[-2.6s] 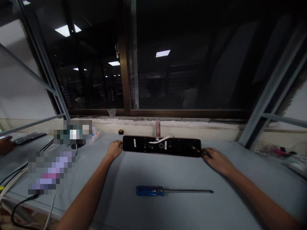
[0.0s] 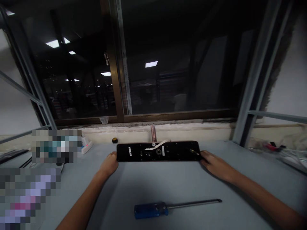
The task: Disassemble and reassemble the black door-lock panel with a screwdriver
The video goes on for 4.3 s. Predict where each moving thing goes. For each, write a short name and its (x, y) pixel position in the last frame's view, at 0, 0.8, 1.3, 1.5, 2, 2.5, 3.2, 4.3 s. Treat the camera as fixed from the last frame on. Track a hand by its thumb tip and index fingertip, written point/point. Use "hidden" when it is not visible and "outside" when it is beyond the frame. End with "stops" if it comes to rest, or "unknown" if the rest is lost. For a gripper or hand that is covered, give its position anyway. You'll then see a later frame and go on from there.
blue-handled screwdriver: (170, 207) (170, 207) (170, 207) (170, 207) (170, 207) (170, 207) (170, 207) (125, 109)

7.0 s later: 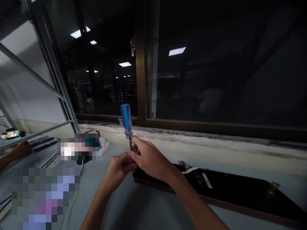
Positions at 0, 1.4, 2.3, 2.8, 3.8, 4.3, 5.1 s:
blue-handled screwdriver: (130, 137) (142, 137) (165, 125) (155, 131) (183, 125) (177, 139) (186, 134)
left hand: (137, 165)/(136, 164) (131, 156)/(136, 163) (126, 170)/(131, 172) (121, 174)/(131, 173) (147, 158)/(149, 157) unknown
right hand: (131, 151)/(130, 152) (137, 150)/(134, 149) (148, 137)/(148, 122) (144, 141)/(142, 136) (162, 141)/(164, 132) (164, 156)/(168, 156) (177, 147)/(179, 148)

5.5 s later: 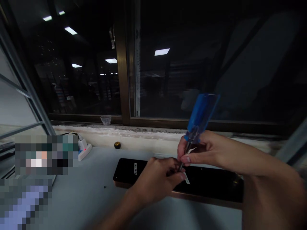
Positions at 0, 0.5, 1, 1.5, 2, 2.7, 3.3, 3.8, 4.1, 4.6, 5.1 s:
blue-handled screwdriver: (190, 143) (185, 144) (178, 143) (183, 148) (177, 147) (175, 142) (175, 146) (180, 142) (190, 137) (213, 144) (199, 139)
left hand: (185, 176)/(187, 174) (183, 179)/(186, 179) (188, 179)/(180, 172) (188, 178)/(177, 172) (187, 175)/(185, 171) (182, 171)/(177, 171) (189, 178)/(183, 170) (187, 184)/(183, 172) (177, 193)/(184, 184) (137, 201)/(140, 197) (97, 202)/(112, 195)
right hand: (179, 160)/(181, 162) (176, 161)/(180, 163) (173, 161)/(177, 162) (175, 163)/(175, 155) (171, 153)/(165, 141) (173, 152)/(163, 127) (171, 151)/(158, 121) (171, 144)/(160, 122) (180, 136)/(170, 113) (201, 140)/(189, 119) (190, 136)/(183, 124)

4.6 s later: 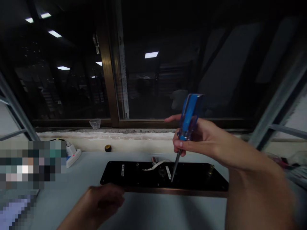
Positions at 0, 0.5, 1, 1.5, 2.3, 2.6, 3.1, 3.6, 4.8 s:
blue-handled screwdriver: (182, 142) (173, 138) (172, 139) (171, 143) (168, 141) (170, 136) (183, 135) (181, 136) (170, 145)
left hand: (122, 202)/(126, 197) (85, 209)/(102, 199) (137, 176)/(146, 175) (167, 171)/(173, 175) (174, 169)/(170, 169) (175, 169)/(176, 165) (162, 177)/(167, 179) (165, 182)/(166, 175) (170, 175)/(176, 175)
right hand: (172, 139)/(165, 120) (165, 136)/(161, 125) (163, 137)/(159, 125) (165, 146)/(156, 131) (158, 144)/(154, 126) (159, 137)/(159, 120) (172, 135)/(172, 117) (170, 137)/(170, 117) (164, 148)/(155, 132)

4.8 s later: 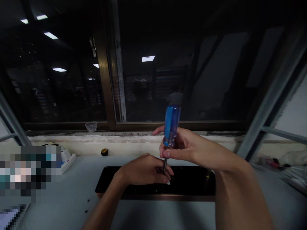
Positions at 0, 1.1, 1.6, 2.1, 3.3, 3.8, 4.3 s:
blue-handled screwdriver: (167, 149) (172, 142) (202, 130) (144, 150) (190, 145) (191, 144) (184, 145)
left hand: (168, 181)/(173, 181) (167, 189)/(170, 178) (142, 182)/(147, 189) (125, 201)/(131, 205) (182, 177)/(184, 178) (183, 176)/(184, 178) (183, 180)/(181, 178)
right hand: (161, 153)/(151, 136) (162, 145)/(158, 126) (187, 134)/(187, 108) (128, 154)/(130, 124) (180, 144)/(176, 129) (182, 144)/(176, 128) (176, 147)/(174, 138)

